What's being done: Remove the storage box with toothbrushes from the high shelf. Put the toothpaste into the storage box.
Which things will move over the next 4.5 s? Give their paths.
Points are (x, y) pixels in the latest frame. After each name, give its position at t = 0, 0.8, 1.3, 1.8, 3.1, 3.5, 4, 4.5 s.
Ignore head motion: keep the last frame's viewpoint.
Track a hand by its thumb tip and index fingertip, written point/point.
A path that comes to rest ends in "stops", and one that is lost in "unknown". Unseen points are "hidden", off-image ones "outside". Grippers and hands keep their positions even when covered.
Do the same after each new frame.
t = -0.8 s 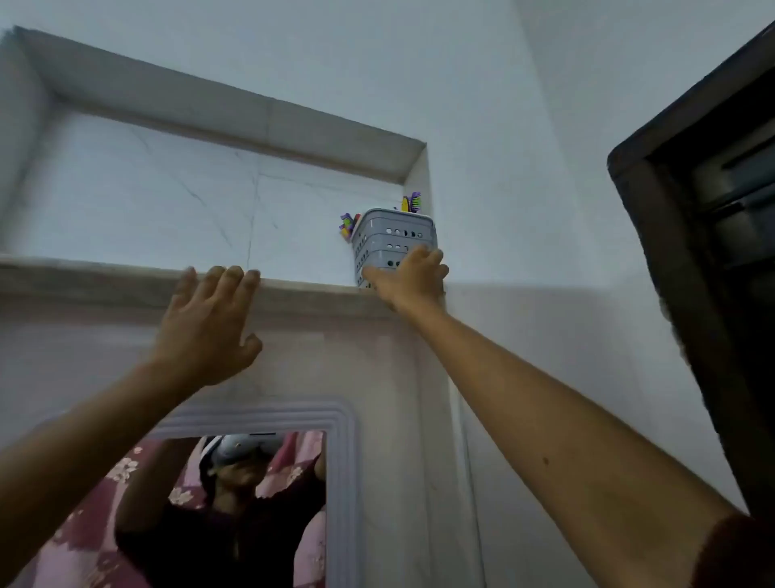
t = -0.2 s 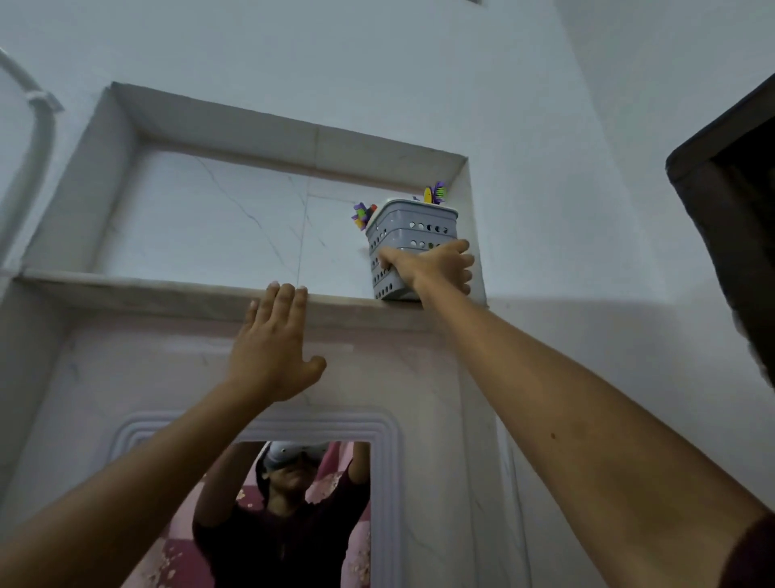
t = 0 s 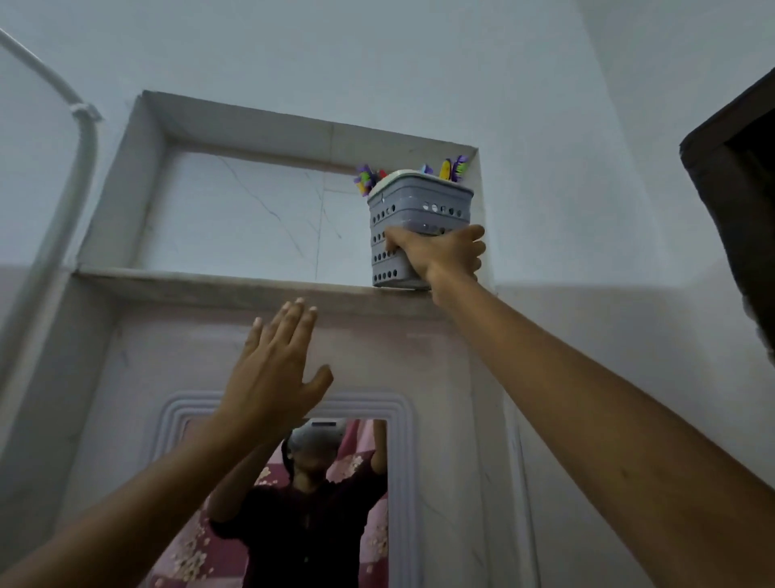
gray perforated storage box with toothbrushes: (419, 230) outside outside outside outside outside outside outside
left hand: (332, 366)/(311, 302) outside outside unknown
right hand: (384, 236)/(453, 233) outside outside outside unknown

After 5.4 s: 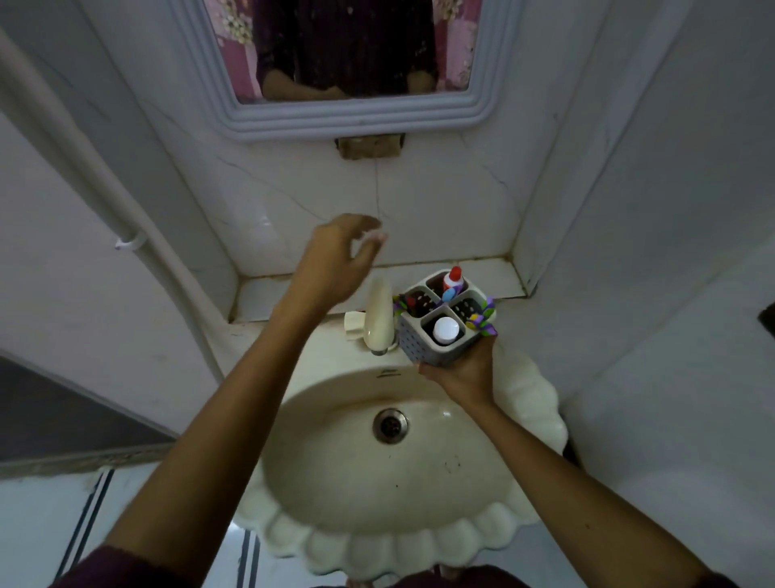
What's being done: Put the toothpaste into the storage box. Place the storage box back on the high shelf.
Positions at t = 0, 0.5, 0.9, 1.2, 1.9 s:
gray perforated storage box with toothbrushes: (442, 320) (459, 286) (512, 76) outside hidden
red toothpaste tube with red cap: (453, 284) (477, 231) outside hidden hidden
blue and red toothpaste tube with white cap: (446, 331) (465, 278) outside hidden hidden
left hand: (383, 232)/(379, 221) (317, 283)/(308, 268) (304, 104)/(293, 82) outside unknown
right hand: (421, 370)/(458, 325) (427, 326)/(491, 286) (461, 136)/(576, 63) outside unknown

